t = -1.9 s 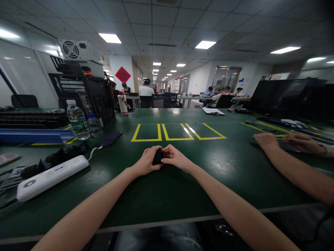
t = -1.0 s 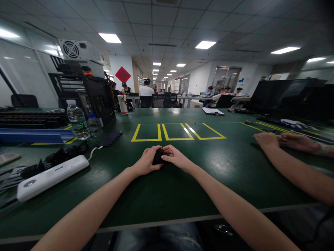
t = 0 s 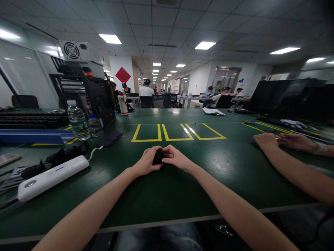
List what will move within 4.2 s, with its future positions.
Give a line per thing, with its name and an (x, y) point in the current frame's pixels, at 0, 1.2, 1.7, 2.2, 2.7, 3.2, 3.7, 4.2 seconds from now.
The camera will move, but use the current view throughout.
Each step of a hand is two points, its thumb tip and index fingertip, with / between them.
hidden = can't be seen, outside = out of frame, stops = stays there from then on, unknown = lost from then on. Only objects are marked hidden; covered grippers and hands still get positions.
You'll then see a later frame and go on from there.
black computer mouse: (158, 156) (159, 154) (148, 162) (33, 205) (131, 161) (158, 154) stops
left hand: (162, 165)/(164, 149) (163, 161)/(160, 148) (149, 172)/(151, 156) unknown
right hand: (163, 161)/(162, 152) (168, 164)/(168, 153) (154, 169)/(151, 158) (33, 214)/(47, 191) (134, 166)/(134, 158) (162, 158)/(161, 150) (163, 157)/(163, 151) (162, 161)/(160, 152)

